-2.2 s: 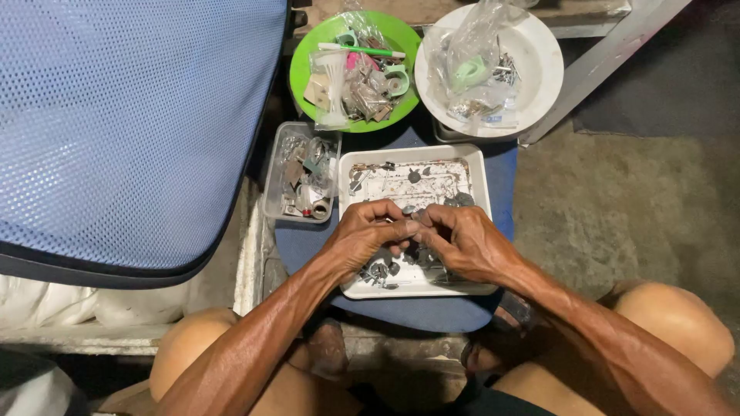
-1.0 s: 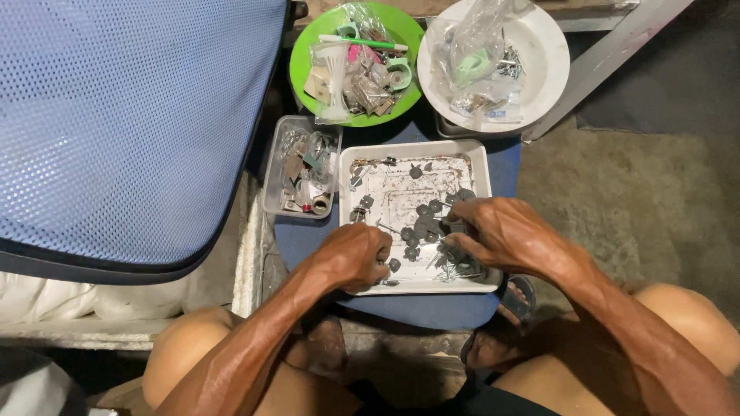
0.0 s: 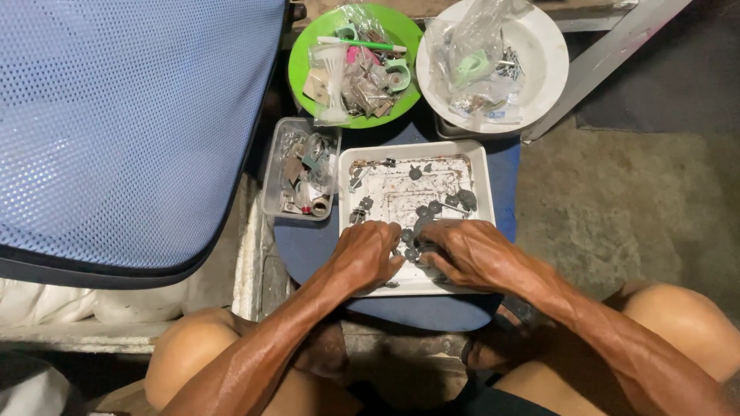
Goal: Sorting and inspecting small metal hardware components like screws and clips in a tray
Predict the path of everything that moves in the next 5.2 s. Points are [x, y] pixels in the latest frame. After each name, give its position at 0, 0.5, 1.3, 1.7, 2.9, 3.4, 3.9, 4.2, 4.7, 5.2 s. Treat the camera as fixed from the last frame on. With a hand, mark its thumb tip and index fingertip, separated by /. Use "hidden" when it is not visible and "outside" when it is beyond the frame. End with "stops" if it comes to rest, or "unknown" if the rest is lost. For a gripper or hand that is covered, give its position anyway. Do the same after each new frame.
silver roofing nail: hidden [411, 215] [410, 202] [424, 225] hidden hidden hidden hidden hidden hidden
silver roofing nail: hidden hidden hidden hidden hidden [404, 232] [421, 229] [423, 235] [417, 207] hidden
dark square rubber washer: hidden hidden hidden hidden hidden hidden hidden hidden [417, 198] [396, 182]
left hand: [392, 262]/[387, 259] [408, 203]/[406, 194] [418, 214]/[414, 210] [425, 242]/[426, 237] [395, 270]/[393, 272] [404, 234]/[404, 233] [410, 237]/[407, 229] [413, 242]/[411, 241] [412, 200]/[412, 190] [389, 190]/[394, 185]
right hand: [427, 254]/[422, 242] [421, 235]/[419, 238] [420, 222]/[428, 228] [431, 222]/[429, 214] [427, 245]/[426, 238] [428, 227]/[425, 226] [431, 224]/[435, 226] [430, 236]/[433, 241] [409, 224]/[427, 207] [438, 242]/[447, 237]

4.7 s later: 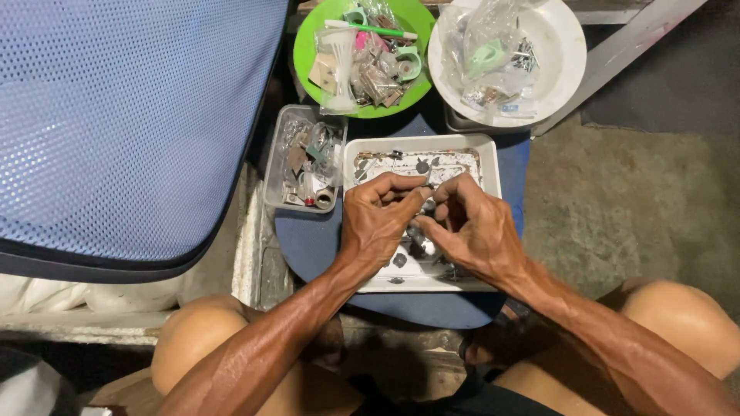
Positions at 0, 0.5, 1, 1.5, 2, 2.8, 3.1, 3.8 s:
dark square rubber washer: [427, 192] [405, 175] [395, 177] stops
long silver roofing nail: hidden hidden hidden [418, 222] [435, 222] [438, 222] [451, 220] [460, 233]
left hand: [424, 194]/[423, 184] [399, 184]/[403, 179] [377, 239]/[379, 237] [415, 219]/[417, 219] [427, 217]/[425, 222] [436, 218]/[433, 216] [438, 212]/[432, 221] [438, 240]/[429, 231]
right hand: [420, 219]/[439, 202] [449, 238]/[458, 233] [454, 241]/[463, 229] [424, 234]/[421, 216] [440, 227]/[437, 214] [434, 224]/[434, 214] [473, 229]/[471, 224] [481, 239]/[488, 234]

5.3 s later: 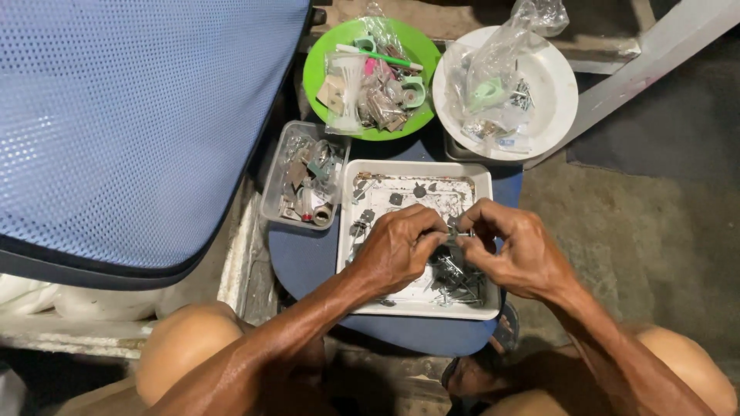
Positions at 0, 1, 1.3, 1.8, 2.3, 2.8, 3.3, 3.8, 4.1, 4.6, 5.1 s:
silver roofing nail: hidden hidden hidden [432, 248] [447, 238] [437, 252] [442, 237] [440, 240] [435, 236] [421, 248] hidden
left hand: [440, 237]/[443, 236] [391, 252]/[388, 245] [373, 246]/[376, 250] [428, 237]/[427, 246] [383, 253]/[382, 249] [398, 250]/[398, 247] [405, 227]/[411, 216] [407, 230]/[415, 224] [418, 238]/[426, 231] [380, 188]/[389, 184] [363, 239]/[362, 233]
right hand: [466, 241]/[463, 228] [473, 274]/[468, 260] [459, 263]/[460, 249] [426, 272]/[427, 235] [447, 246]/[455, 238] [440, 258]/[445, 252] [439, 240]/[441, 233] [436, 244]/[437, 234] [432, 245]/[436, 233] [416, 258]/[422, 240] [436, 247]/[442, 242]

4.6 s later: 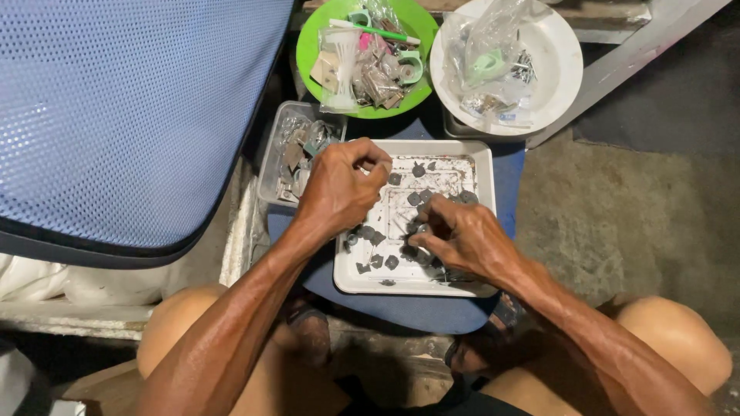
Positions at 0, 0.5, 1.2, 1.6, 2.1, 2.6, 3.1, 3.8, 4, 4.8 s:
silver roofing nail: hidden hidden [438, 204] [441, 201] [433, 192] [459, 221] hidden hidden hidden hidden
silver roofing nail: hidden hidden hidden hidden hidden hidden hidden [439, 190] [430, 194] [477, 202]
left hand: [380, 167]/[389, 163] [365, 221]/[364, 215] [437, 195]/[437, 179] [443, 192]/[436, 182] [433, 208]/[433, 204] [433, 203]/[434, 194] [401, 247]/[396, 237] [445, 205]/[438, 199] [437, 204]/[433, 205] [406, 248]/[404, 240]
right hand: [418, 238]/[423, 220] [437, 227]/[444, 222] [446, 221]/[442, 220] [445, 215]/[441, 218] [446, 194]/[445, 183] [467, 230]/[466, 223] [476, 199]/[481, 190] [448, 214]/[445, 219] [446, 213]/[445, 212] [472, 209]/[475, 198]

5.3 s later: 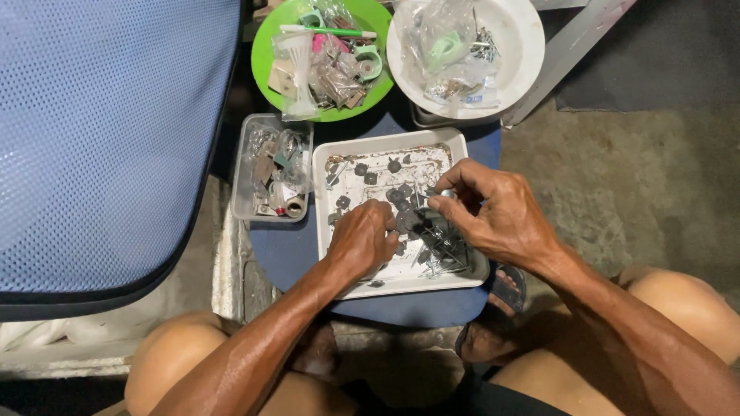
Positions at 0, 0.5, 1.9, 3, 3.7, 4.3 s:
silver roofing nail: [446, 194] [436, 200] [426, 236] [431, 204] [419, 195] hidden
left hand: [391, 240]/[385, 236] [395, 241]/[393, 232] [381, 240]/[385, 231] [390, 186]/[394, 175] [406, 199]/[414, 195] [379, 191]/[385, 190]
right hand: [437, 202]/[443, 193] [427, 206]/[432, 198] [428, 243]/[427, 240] [431, 211]/[427, 196] [419, 207]/[420, 178] [411, 211]/[405, 205]

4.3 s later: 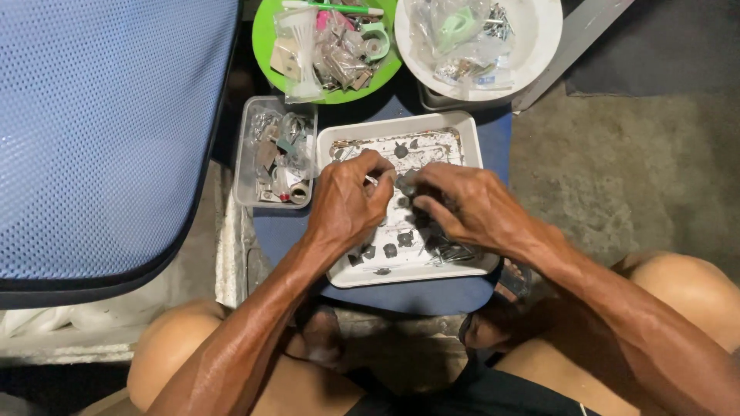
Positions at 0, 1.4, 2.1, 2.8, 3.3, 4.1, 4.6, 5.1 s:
silver roofing nail: hidden [437, 198] [431, 199] [424, 187] hidden hidden hidden hidden
left hand: [386, 175]/[392, 174] [404, 200]/[407, 201] [417, 194]/[417, 192] [415, 191]/[421, 187] [400, 182]/[401, 176] [403, 194]/[408, 191] [401, 181]/[405, 182] [397, 181]/[399, 182]
right hand: [419, 195]/[412, 189] [453, 212]/[460, 206] [443, 209]/[452, 214] [430, 194]/[437, 200] [417, 215]/[418, 207] [464, 244]/[453, 238] [445, 217]/[432, 220] [425, 212]/[418, 207]

